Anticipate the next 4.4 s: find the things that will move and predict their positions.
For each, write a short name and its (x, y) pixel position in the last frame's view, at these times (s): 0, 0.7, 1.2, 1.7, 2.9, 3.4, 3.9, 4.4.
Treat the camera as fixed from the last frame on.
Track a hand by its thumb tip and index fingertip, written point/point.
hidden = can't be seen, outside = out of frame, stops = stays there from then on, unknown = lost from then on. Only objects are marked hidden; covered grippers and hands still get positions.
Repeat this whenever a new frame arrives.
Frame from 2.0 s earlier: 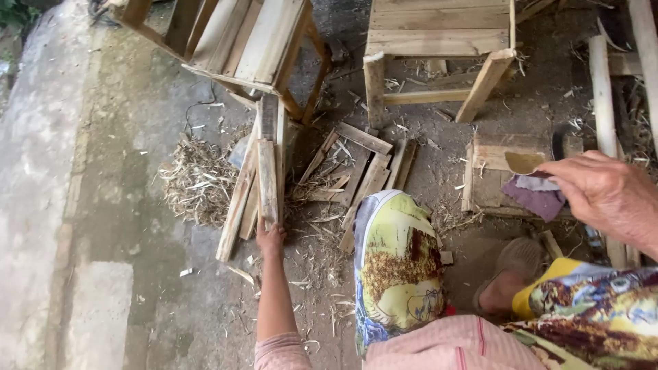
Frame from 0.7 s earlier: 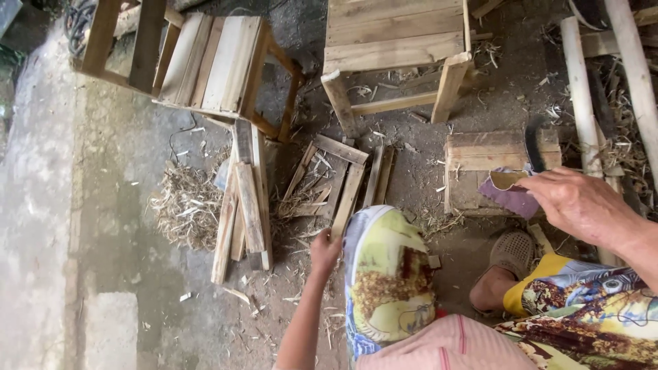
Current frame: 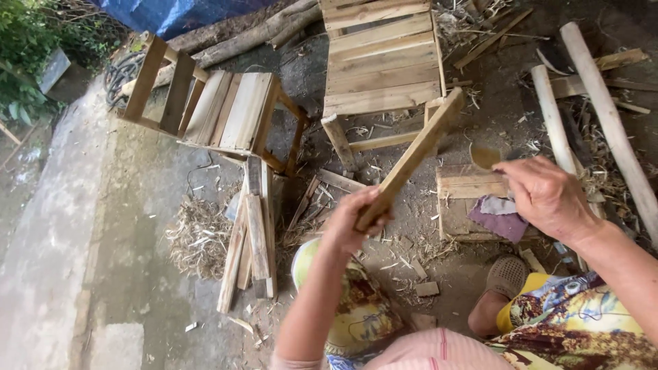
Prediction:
flat tan wooden slat: (410, 160) (434, 207) (429, 209) (426, 206) (425, 202) (436, 195) stops
piece of sandpaper: (485, 157) (441, 185) (432, 194) (446, 173) (450, 168) (439, 183) (467, 167) (459, 169)
left hand: (378, 191)/(393, 191) (415, 208)/(423, 215) (402, 204)/(411, 211) (402, 205)/(411, 213) (403, 203)/(411, 212) (422, 216)/(420, 211) stops
right hand: (513, 176)/(497, 171) (451, 196)/(443, 190) (442, 205)/(428, 200) (448, 188)/(441, 186) (450, 181)/(442, 176) (447, 198)/(431, 191) (467, 182)/(458, 180) (461, 182)/(449, 179)

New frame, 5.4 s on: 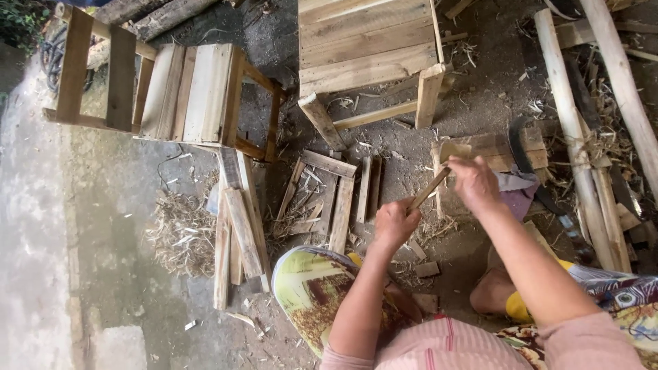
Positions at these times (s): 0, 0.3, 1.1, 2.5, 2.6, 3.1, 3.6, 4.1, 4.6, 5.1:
flat tan wooden slat: (434, 184) (434, 184) (436, 189) (439, 189) (440, 188) (438, 189) (438, 190) (440, 178) (464, 159) (488, 153)
piece of sandpaper: (455, 151) (471, 138) (461, 166) (470, 156) (473, 159) (472, 156) (457, 160) (495, 182) (480, 174) (469, 161)
left hand: (419, 213)/(419, 203) (419, 212)/(419, 203) (417, 221)/(410, 209) (413, 221)/(408, 208) (413, 221)/(408, 208) (414, 220)/(409, 207) (415, 219)/(409, 207) (416, 213)/(410, 202) (430, 212)/(420, 186) (449, 201)/(421, 163)
right hand: (461, 165)/(447, 162) (471, 158)/(461, 147) (467, 182)/(454, 176) (461, 174)/(460, 159) (463, 174)/(459, 163) (459, 175)/(461, 159) (444, 172)/(444, 161) (497, 191)/(502, 184) (500, 178)/(499, 169) (482, 174)/(476, 172)

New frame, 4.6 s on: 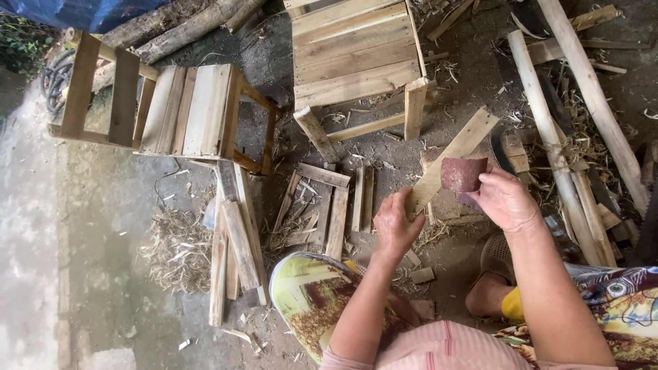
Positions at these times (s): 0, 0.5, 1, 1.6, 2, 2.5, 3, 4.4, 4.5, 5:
flat tan wooden slat: (448, 161) (469, 153) (425, 178) (426, 182) (438, 178) (438, 182) (439, 173) (434, 176) (429, 178) (420, 192)
piece of sandpaper: (463, 174) (452, 162) (427, 171) (439, 174) (459, 174) (458, 172) (422, 170) (468, 152) (454, 156) (446, 162)
left hand: (420, 214)/(409, 188) (434, 198)/(407, 164) (434, 180)/(418, 160) (433, 193)/(418, 170) (431, 195)/(418, 170) (413, 197)/(407, 171) (412, 197)/(417, 181) (409, 197)/(412, 189) (410, 195)/(412, 188) (408, 204)/(408, 199)
right hand: (482, 177)/(479, 168) (465, 173)/(459, 171) (437, 188)/(427, 182) (446, 197)/(432, 187) (468, 196)/(456, 183) (451, 181)/(443, 169) (440, 193)/(422, 184) (465, 166)/(455, 155) (454, 172)/(446, 164) (444, 180)/(446, 168)

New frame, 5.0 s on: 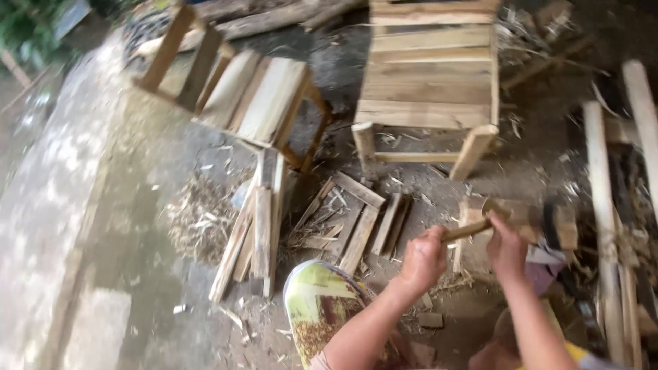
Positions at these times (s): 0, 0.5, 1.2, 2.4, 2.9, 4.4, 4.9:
flat tan wooden slat: (463, 232) (461, 239) (454, 238) (442, 243) (460, 242) (441, 258) (437, 248)
piece of sandpaper: (495, 210) (492, 212) (470, 196) (523, 182) (510, 172) (464, 186) (462, 200)
left hand: (446, 241)/(447, 235) (435, 246)/(442, 244) (428, 252)/(433, 242) (402, 277)/(410, 261) (435, 260)/(444, 256) (427, 259)/(447, 267) (420, 255)/(434, 269)
right hand: (487, 227)/(493, 215) (493, 226)/(485, 216) (479, 216)/(459, 205) (527, 198)/(522, 205) (520, 199)/(509, 184) (470, 200)/(457, 195) (469, 224)/(453, 215)

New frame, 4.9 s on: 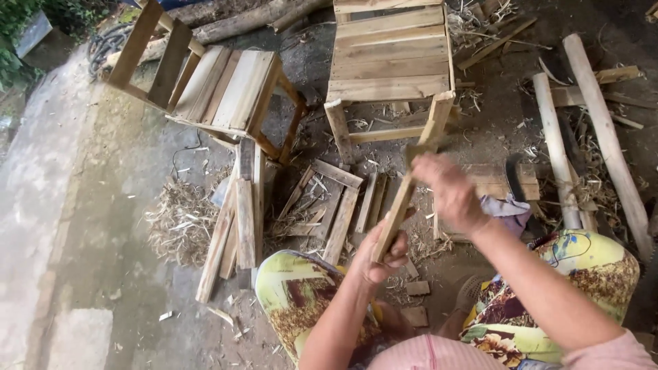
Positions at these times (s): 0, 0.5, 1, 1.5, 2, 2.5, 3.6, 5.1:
flat tan wooden slat: (402, 201) (410, 206) (393, 189) (386, 183) (378, 185) (412, 196) (419, 200) (398, 206)
piece of sandpaper: (419, 155) (441, 126) (398, 167) (385, 182) (366, 220) (444, 122) (437, 156) (404, 212)
left hand: (387, 211)/(401, 220) (392, 217)/(400, 229) (380, 208)/(395, 206) (374, 205)/(386, 209) (368, 203)/(388, 205) (394, 214)/(405, 218) (402, 223)/(406, 206) (395, 201)/(391, 186)
right hand: (427, 176)/(413, 169) (443, 148)/(434, 142) (409, 184)/(394, 179) (400, 199)/(382, 195) (380, 236)/(365, 232) (449, 145)/(441, 138) (447, 169)/(429, 165) (419, 213)/(404, 217)

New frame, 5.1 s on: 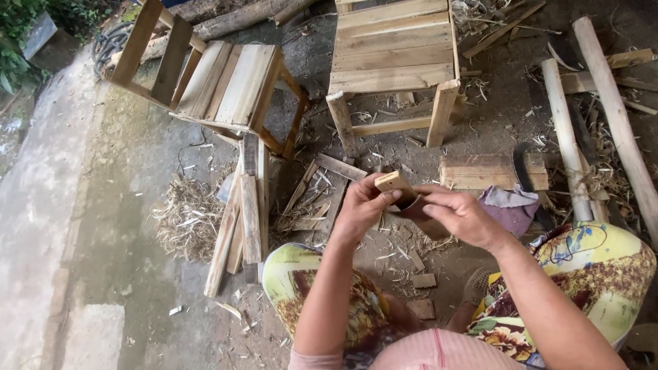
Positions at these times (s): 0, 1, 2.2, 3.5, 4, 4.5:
flat tan wooden slat: (407, 200) (381, 178) (408, 182) (436, 181) stops
piece of sandpaper: (413, 207) (427, 158) (487, 159) (426, 181) (445, 168) (453, 164)
left hand: (404, 196)/(400, 180) (357, 187)/(354, 179) (377, 184)/(367, 181) (411, 188)/(399, 187) (404, 185)/(398, 190) (402, 183)/(398, 191)
right hand: (428, 208)/(413, 212) (437, 177)/(424, 164) (490, 169)/(486, 163) (437, 200)/(421, 189) (447, 182)/(435, 173) (452, 179)/(444, 172)

